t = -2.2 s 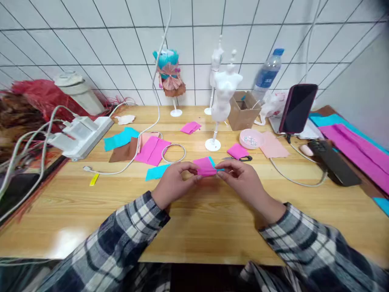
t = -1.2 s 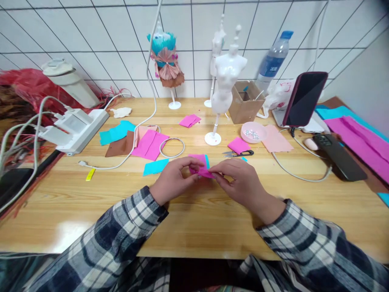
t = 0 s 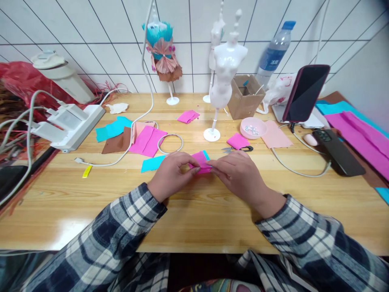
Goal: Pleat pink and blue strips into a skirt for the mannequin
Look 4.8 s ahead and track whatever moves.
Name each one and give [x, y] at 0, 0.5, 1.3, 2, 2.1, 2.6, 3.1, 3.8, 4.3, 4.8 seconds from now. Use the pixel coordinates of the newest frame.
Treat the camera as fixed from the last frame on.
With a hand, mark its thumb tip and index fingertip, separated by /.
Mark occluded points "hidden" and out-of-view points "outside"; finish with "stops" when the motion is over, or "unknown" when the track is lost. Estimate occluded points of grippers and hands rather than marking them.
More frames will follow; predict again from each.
pink and blue layered paper strip: [201, 161] [201, 164] [212, 188] [210, 187] [209, 187] [209, 187] [210, 187] [210, 187] [210, 188] [206, 184]
left hand: [200, 168]/[200, 169] [205, 180]/[206, 161] [205, 167]/[204, 165] [203, 165]/[203, 167] [203, 164]/[203, 167] [202, 165]/[203, 170] [200, 170]/[200, 172] [199, 170]/[201, 173] [198, 170]/[201, 173] [203, 162]/[204, 151]
right hand: [213, 168]/[207, 165] [214, 168]/[210, 169] [218, 165]/[213, 167] [221, 166]/[216, 166] [222, 166]/[217, 167] [226, 171]/[218, 171] [219, 160]/[219, 164] [221, 164]/[220, 165] [219, 166]/[219, 168] [218, 165]/[217, 166]

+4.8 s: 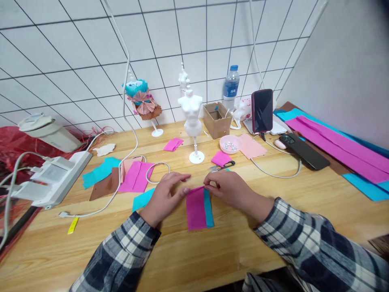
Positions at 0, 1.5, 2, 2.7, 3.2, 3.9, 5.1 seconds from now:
pink and blue layered paper strip: [199, 208] [195, 176] [196, 177] [195, 180] [195, 180] [191, 181] [191, 181]
thin white tape roll: [158, 174] [158, 174] [158, 174] [158, 174] [158, 174] [172, 169] [183, 188]
left hand: [192, 188]/[192, 176] [196, 195]/[195, 193] [193, 192]/[195, 193] [193, 198]/[193, 199] [183, 190]/[185, 189] [171, 179]/[171, 179] [193, 200]/[197, 195]
right hand: [208, 186]/[207, 187] [208, 187]/[209, 189] [208, 189]/[205, 183] [207, 192]/[207, 193] [207, 194]/[204, 191] [209, 182]/[204, 178] [198, 194]/[197, 191]

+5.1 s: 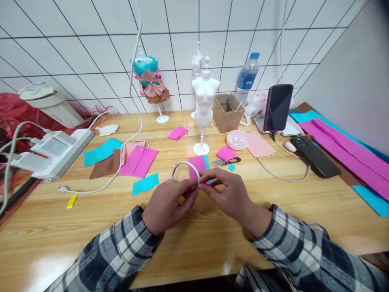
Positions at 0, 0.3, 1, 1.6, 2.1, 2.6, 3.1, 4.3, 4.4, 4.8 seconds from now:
thin white tape roll: [185, 178] [185, 178] [192, 182] [167, 163] stops
left hand: [194, 192]/[199, 187] [194, 192]/[198, 185] [193, 189]/[198, 193] [176, 171]/[175, 165] [198, 189]/[192, 191] [199, 190]/[197, 192] [195, 184]/[194, 190] [198, 190]/[196, 192] [197, 190]/[197, 192] [194, 189]/[193, 195]
right hand: [200, 186]/[200, 183] [200, 186]/[197, 173] [201, 189]/[197, 190] [202, 181]/[204, 185] [201, 182]/[202, 187] [200, 185]/[201, 189] [204, 181]/[203, 167] [202, 182]/[201, 186] [202, 182]/[200, 184] [199, 189]/[196, 190]

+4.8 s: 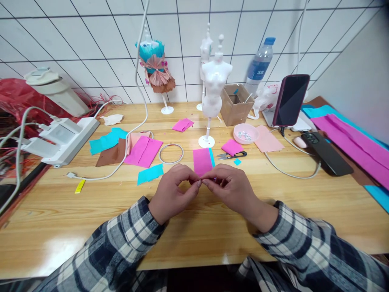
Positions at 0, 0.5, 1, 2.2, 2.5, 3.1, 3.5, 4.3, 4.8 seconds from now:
left hand: [199, 180]/[198, 186] [200, 181]/[199, 186] [199, 186]/[203, 189] [200, 185]/[206, 186] [202, 181]/[203, 182] [197, 182]/[200, 184] [198, 182]/[201, 184] [199, 185]/[203, 188] [195, 183]/[199, 186]
right hand: [204, 181]/[201, 181] [204, 178]/[203, 181] [204, 181]/[206, 184] [204, 177]/[206, 180] [203, 177]/[202, 180] [202, 181]/[200, 181] [203, 178]/[203, 180] [202, 181]/[206, 183] [250, 115]/[258, 120]

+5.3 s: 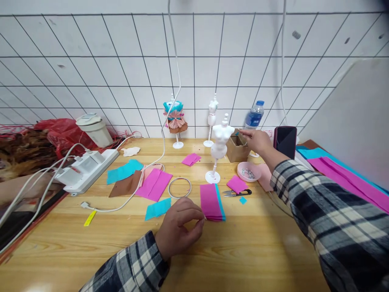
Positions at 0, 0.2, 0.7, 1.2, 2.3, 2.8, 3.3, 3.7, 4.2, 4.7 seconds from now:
left hand: [201, 218]/[206, 222] [203, 217]/[207, 222] [202, 213]/[206, 216] [204, 221]/[210, 224] [203, 214]/[209, 206] [206, 220]/[206, 215] [205, 214]/[202, 215] [205, 214]/[204, 217] stops
right hand: [244, 136]/[240, 132] [252, 135]/[247, 132] [255, 145]/[250, 137] [209, 218]/[206, 214] [221, 207]/[218, 210] [212, 222]/[209, 213] [212, 213]/[208, 215] [213, 210]/[209, 213] stops

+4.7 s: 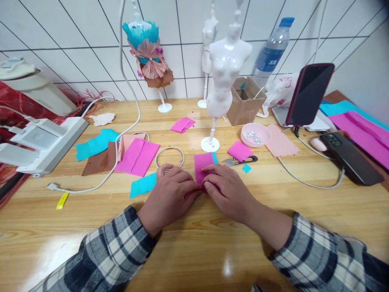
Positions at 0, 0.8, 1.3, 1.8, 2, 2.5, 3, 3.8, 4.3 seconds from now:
pink and blue layered paper strip: [205, 170] [207, 173] [207, 174] [207, 173] [207, 173] [208, 171] [201, 173] [199, 176] [203, 179]
left hand: [201, 189]/[199, 192] [200, 190]/[198, 192] [202, 192]/[201, 188] [201, 192]/[196, 190] [201, 191]/[197, 189] [201, 191]/[196, 190] [190, 181]/[191, 187] [195, 190]/[196, 196] [196, 189]/[196, 194]
right hand: [206, 183]/[203, 188] [209, 180]/[203, 185] [211, 184]/[209, 184] [206, 181]/[203, 185] [206, 182]/[202, 187] [206, 185]/[201, 189] [217, 192]/[200, 191] [213, 197]/[196, 196] [207, 199]/[205, 192]

